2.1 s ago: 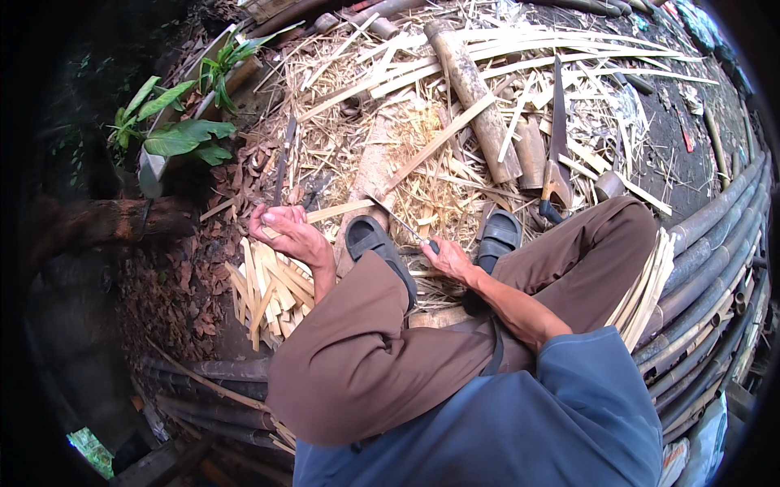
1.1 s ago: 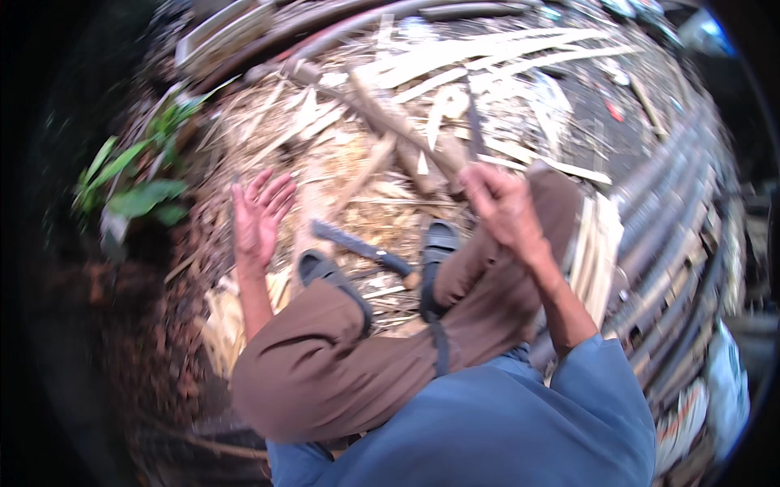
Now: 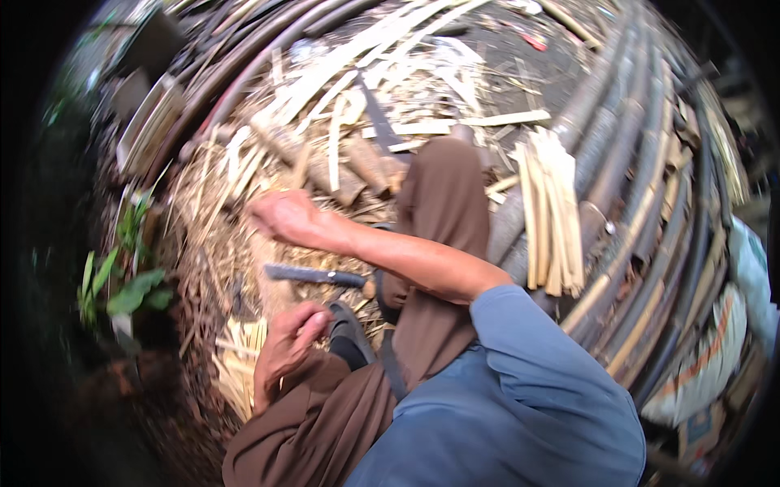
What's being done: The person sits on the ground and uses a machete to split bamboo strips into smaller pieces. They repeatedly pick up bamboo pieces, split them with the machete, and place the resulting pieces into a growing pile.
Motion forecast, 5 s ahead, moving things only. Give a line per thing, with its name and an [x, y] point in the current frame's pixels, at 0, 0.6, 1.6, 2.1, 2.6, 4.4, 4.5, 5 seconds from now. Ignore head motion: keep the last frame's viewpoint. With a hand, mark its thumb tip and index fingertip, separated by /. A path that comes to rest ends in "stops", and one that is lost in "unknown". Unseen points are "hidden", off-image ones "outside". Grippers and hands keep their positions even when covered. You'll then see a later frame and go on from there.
machete with black handle: [317, 276] [317, 276] [315, 274] [296, 278] [298, 298] [314, 287] stops
flat bamboo strip: [299, 177] [316, 196] [226, 323] [256, 332] [258, 327] [362, 194] [525, 123] [573, 213]
left hand: [324, 314]/[331, 320] [307, 290]/[309, 286] [213, 318]/[214, 313] [242, 330]/[253, 323] [246, 322]/[256, 315] [265, 255]/[251, 235] [264, 259]/[250, 234] [282, 277]/[285, 267]
right hand: [259, 224]/[264, 218] [295, 218]/[299, 213] [353, 280]/[345, 266] [330, 292]/[324, 273] [321, 300]/[337, 292] [434, 188]/[437, 186] [569, 181]/[565, 204] [589, 227]/[595, 221]

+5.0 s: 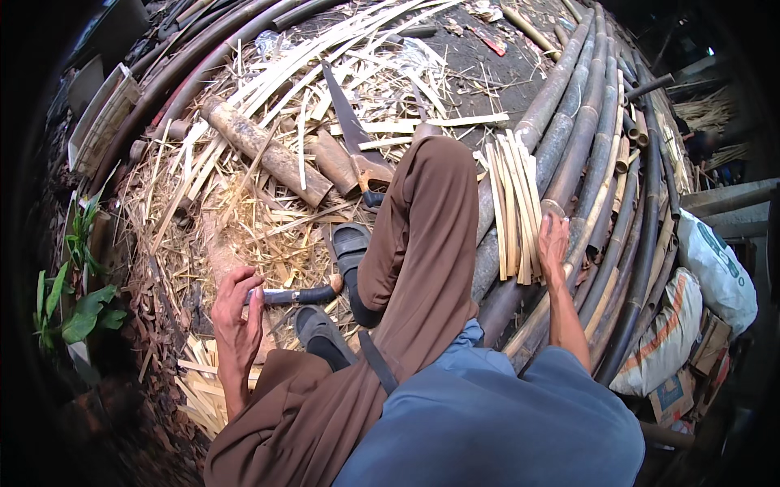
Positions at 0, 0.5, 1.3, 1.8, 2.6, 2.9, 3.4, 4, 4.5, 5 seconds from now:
machete with black handle: [285, 297] [285, 297] [273, 292] [249, 316] [227, 363] [232, 313] [250, 271] [221, 326] [127, 259] [188, 264]
pale bamboo strip: [210, 373] [210, 373] [210, 373] [220, 368] [215, 336] [213, 332] [203, 316] [219, 336] [195, 369] [177, 353]
left hand: [255, 290]/[258, 279] [229, 297]/[229, 286] [297, 392]/[296, 392] [275, 371]/[275, 373] [224, 373]/[216, 378] [213, 372]/[203, 378] [191, 346]/[180, 347] [226, 334]/[227, 327] [224, 384]/[225, 374] [185, 346]/[170, 344]
right hand: [548, 219]/[552, 214] [323, 138]/[322, 132] [326, 283]/[325, 268] [305, 290]/[313, 283] [282, 346]/[285, 327] [273, 308]/[283, 294] [283, 269]/[299, 265] [272, 309]/[276, 291] [188, 258]/[193, 241] [247, 259]/[250, 252]

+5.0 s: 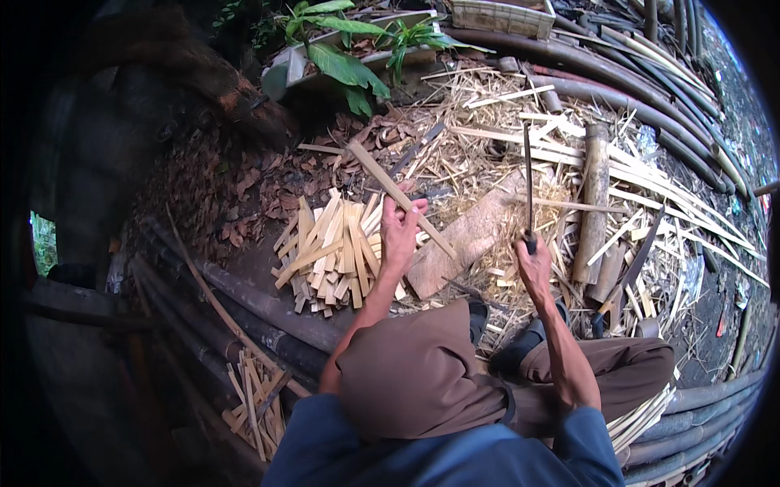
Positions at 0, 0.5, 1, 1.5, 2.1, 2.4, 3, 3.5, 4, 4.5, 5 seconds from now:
machete with black handle: [529, 205] [556, 232] [514, 236] [511, 238] [512, 225] [505, 217] [482, 217] [474, 235] [470, 252] [516, 223] [527, 232]
pale bamboo strip: [402, 200] [450, 203] [485, 229] [492, 238] [499, 238] [495, 235] [466, 230] [471, 227] [443, 218] [471, 218] [508, 234]
left hand: [415, 208]/[405, 188] [454, 201]/[454, 189] [473, 218]/[485, 237] [484, 230]/[498, 237] [492, 228]/[505, 243] [493, 225]/[503, 238] [440, 220]/[455, 235] [451, 225]/[452, 237] [402, 202]/[406, 216] [449, 199]/[475, 199] [499, 225]/[511, 239]
right hand: [519, 242]/[522, 240] [541, 278]/[558, 237] [523, 258]/[506, 267] [522, 258]/[506, 279] [517, 266]/[512, 238] [508, 270]/[507, 239] [488, 261]/[493, 260] [481, 261]/[484, 273] [484, 274]/[483, 289] [520, 264]/[518, 240] [540, 255]/[514, 259]

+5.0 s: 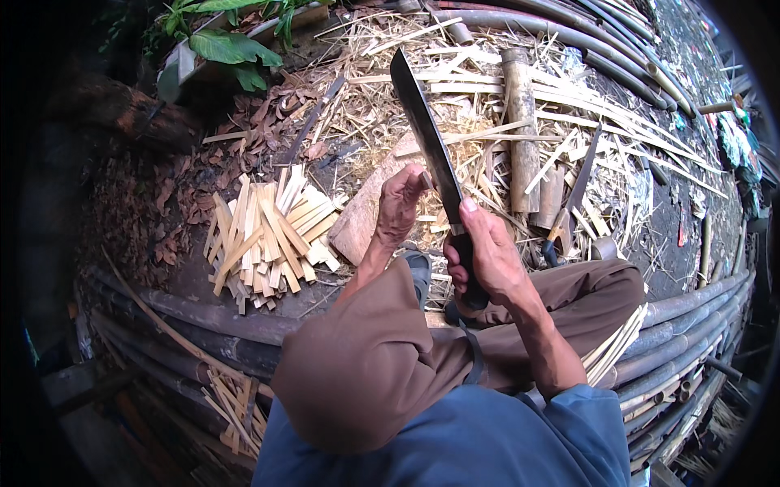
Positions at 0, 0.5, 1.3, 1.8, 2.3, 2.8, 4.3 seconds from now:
machete with black handle: [444, 177] [447, 183] [428, 157] [424, 154] [409, 154] [448, 123] [384, 194]
pale bamboo strip: [425, 181] [431, 183] [425, 175] [423, 176] [415, 166] [444, 146] [391, 173]
left hand: [413, 174]/[431, 186] [423, 178]/[437, 187] [417, 171]/[431, 177] [440, 193]/[420, 155] [393, 177]/[379, 154] [456, 135]/[449, 116] [369, 139]/[367, 153]
right hand: [463, 201]/[435, 209] [466, 204]/[452, 227] [448, 215]/[437, 182] [447, 201]/[441, 173] [426, 190]/[433, 169] [463, 172]/[465, 142] [383, 223]/[381, 218]

